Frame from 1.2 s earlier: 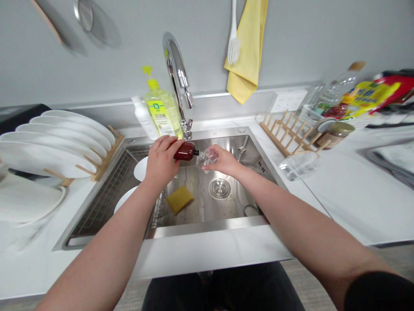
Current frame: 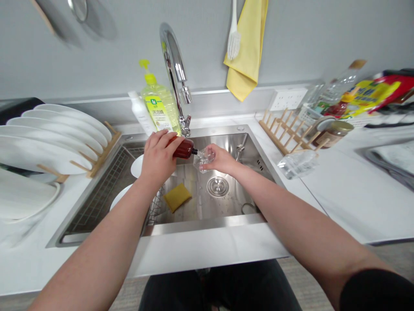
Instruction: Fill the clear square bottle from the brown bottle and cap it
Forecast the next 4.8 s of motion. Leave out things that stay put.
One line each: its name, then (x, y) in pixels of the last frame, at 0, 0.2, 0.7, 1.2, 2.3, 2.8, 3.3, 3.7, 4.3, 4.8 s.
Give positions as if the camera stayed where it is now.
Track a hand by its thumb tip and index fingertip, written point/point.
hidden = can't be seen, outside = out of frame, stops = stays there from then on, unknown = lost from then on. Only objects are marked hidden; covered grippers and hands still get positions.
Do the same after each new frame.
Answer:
brown bottle with white label: (179, 147) (179, 147) (176, 143) (173, 142) (166, 136) (164, 134) (162, 129) (166, 124) (170, 120) (174, 120)
clear square bottle: (204, 159) (204, 160) (203, 158) (202, 157) (198, 157) (194, 160) stops
left hand: (174, 153)/(185, 138) (174, 153)/(184, 139) (172, 153)/(185, 136) (171, 153)/(184, 135) (166, 148)/(181, 132) (165, 147)/(184, 133) (157, 142)/(180, 131) (164, 140)/(188, 129) (168, 138)/(197, 129) (173, 140)/(200, 131)
right hand: (199, 168)/(205, 153) (199, 169)/(205, 154) (197, 168)/(204, 153) (196, 168)/(204, 153) (190, 168)/(200, 152) (188, 171)/(197, 154) (184, 173)/(195, 155) (183, 173)/(195, 154) stops

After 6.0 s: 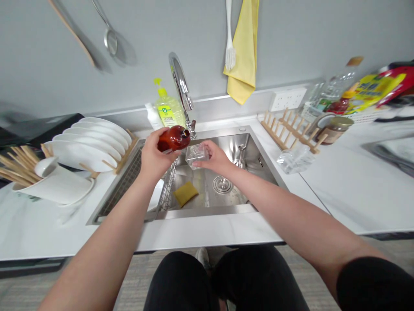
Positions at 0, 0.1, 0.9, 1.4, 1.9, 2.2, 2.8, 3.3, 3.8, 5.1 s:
brown bottle with white label: (174, 138) (174, 140) (175, 150) (176, 151) (174, 151) (173, 150) (149, 278) (164, 301) outside (373, 181)
clear square bottle: (197, 155) (198, 155) (197, 155) (267, 191) (327, 189) (316, 181) (314, 181) (328, 200) stops
white pump cap with tube: (67, 216) (67, 216) (67, 216) hidden hidden hidden hidden hidden hidden (51, 227)
right hand: (191, 165)/(199, 150) (192, 164)/(200, 149) (190, 166)/(200, 145) (258, 204)/(271, 179) (316, 190)/(344, 186) (303, 185)/(336, 179) (302, 187)/(332, 182) outside/(273, 268) outside/(213, 301) (347, 198)/(389, 187)

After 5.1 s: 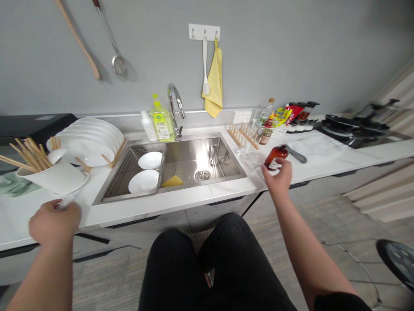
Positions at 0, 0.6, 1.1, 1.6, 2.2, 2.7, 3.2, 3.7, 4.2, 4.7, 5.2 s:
clear square bottle: (255, 162) (254, 160) (252, 186) (229, 249) (228, 285) (231, 300) (230, 295) (226, 288) (225, 285) (225, 296) (253, 189)
white pump cap with tube: (63, 205) (65, 204) (92, 219) (189, 257) (219, 285) (222, 298) (218, 292) (215, 287) (220, 291) (218, 279) (261, 187)
left hand: (80, 207)/(64, 208) (80, 206)/(63, 210) (95, 219)/(89, 220) (196, 265)/(189, 251) (220, 294)/(220, 295) outside/(228, 277) outside/(239, 294) (220, 297)/(220, 275) (214, 296)/(229, 272) (217, 286)/(228, 262) (143, 197)/(139, 191)
right hand: (263, 164)/(277, 158) (246, 164)/(263, 155) (243, 192)/(254, 175) (223, 262)/(228, 229) (218, 303)/(220, 261) outside/(221, 277) (223, 309)/(220, 273) (220, 310)/(216, 271) (219, 305)/(215, 269) outside/(216, 266) (245, 194)/(257, 183)

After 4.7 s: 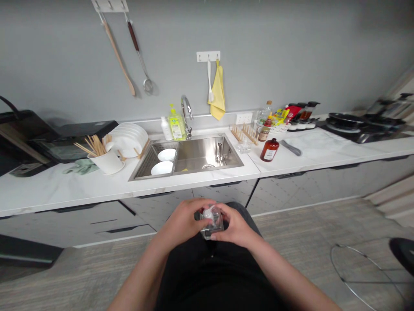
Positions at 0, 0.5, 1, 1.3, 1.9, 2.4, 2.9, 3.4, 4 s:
brown bottle with white label: (270, 150) (270, 150) (270, 150) (270, 150) (270, 150) (270, 150) (270, 150) (274, 151) (258, 157)
clear square bottle: (213, 224) (244, 170) (250, 152) stops
white pump cap with tube: (209, 213) (250, 169) hidden hidden hidden hidden hidden hidden hidden
left hand: (208, 218)/(216, 204) (163, 171)/(160, 169) (159, 171)/(153, 167) (158, 171)/(153, 168) (155, 170)/(152, 169) stops
right hand: (209, 239)/(209, 211) (237, 174)/(248, 166) (243, 156)/(256, 152) (243, 154)/(255, 150) (226, 167)/(231, 169) (226, 161)/(238, 164) (234, 161)/(243, 165) (263, 156)/(286, 151) (248, 163)/(260, 158)

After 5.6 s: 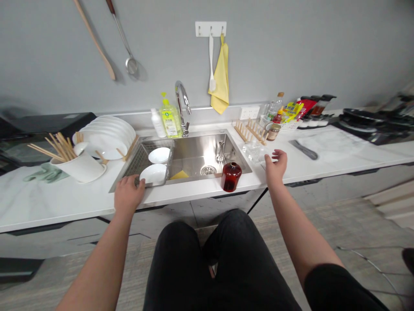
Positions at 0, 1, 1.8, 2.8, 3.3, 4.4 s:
clear square bottle: (257, 156) (274, 188) (227, 270) (228, 272) (225, 270) (225, 285)
white pump cap with tube: hidden (282, 183) (224, 253) (221, 254) (221, 252) (213, 266)
left hand: (144, 180)/(140, 177) (143, 181)/(139, 176) (229, 271)/(235, 251) (224, 270)/(221, 234) (225, 268)/(224, 232) (233, 274)/(238, 252)
right hand: (266, 156)/(274, 151) (267, 196)/(275, 187) (220, 294)/(221, 246) (219, 296)/(218, 246) (218, 298)/(215, 247) (216, 304)/(208, 259)

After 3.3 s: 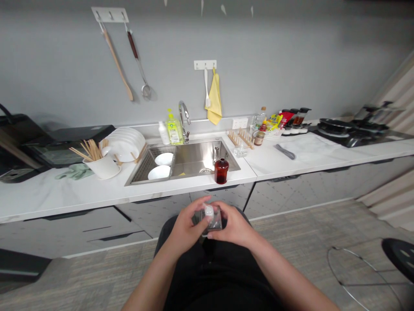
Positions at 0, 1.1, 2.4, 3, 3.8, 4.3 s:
clear square bottle: (212, 221) (211, 230) (207, 227) (206, 224) (209, 220) (210, 220)
white pump cap with tube: (209, 211) (204, 220) (201, 220) (200, 218) (203, 210) (202, 209)
left hand: (211, 218)/(211, 199) (216, 221)/(220, 209) (210, 221)/(215, 217) (208, 219)/(214, 215) (208, 211)/(211, 205) (206, 209)/(209, 203)
right hand: (207, 239)/(206, 210) (206, 245)/(201, 217) (203, 245)/(199, 217) (202, 242)/(199, 215) (206, 235)/(204, 211) (206, 234)/(204, 211)

